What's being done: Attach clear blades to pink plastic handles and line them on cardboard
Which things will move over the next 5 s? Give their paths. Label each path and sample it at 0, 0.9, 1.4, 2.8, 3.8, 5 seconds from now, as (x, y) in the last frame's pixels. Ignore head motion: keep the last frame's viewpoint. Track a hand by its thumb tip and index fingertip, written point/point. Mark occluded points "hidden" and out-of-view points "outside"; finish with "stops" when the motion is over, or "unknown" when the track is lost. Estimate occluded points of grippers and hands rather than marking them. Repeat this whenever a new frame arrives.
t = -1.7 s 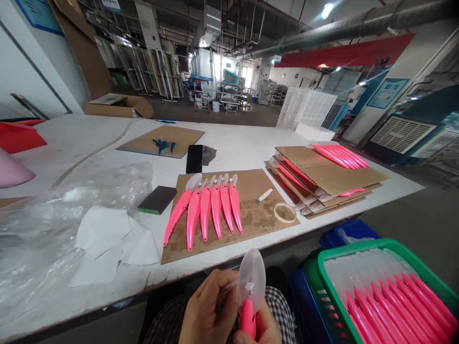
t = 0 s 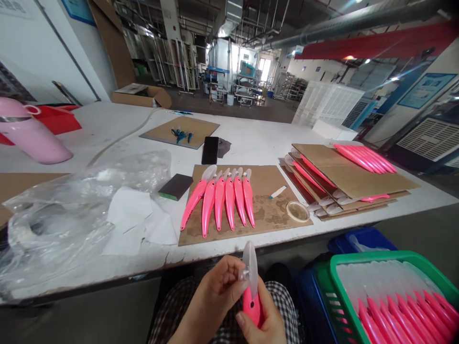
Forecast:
left hand: (247, 282)/(246, 274) (243, 280)/(246, 272) (242, 283)/(246, 274) (242, 280)/(248, 287) (241, 280)/(242, 273) (244, 274)/(236, 297)

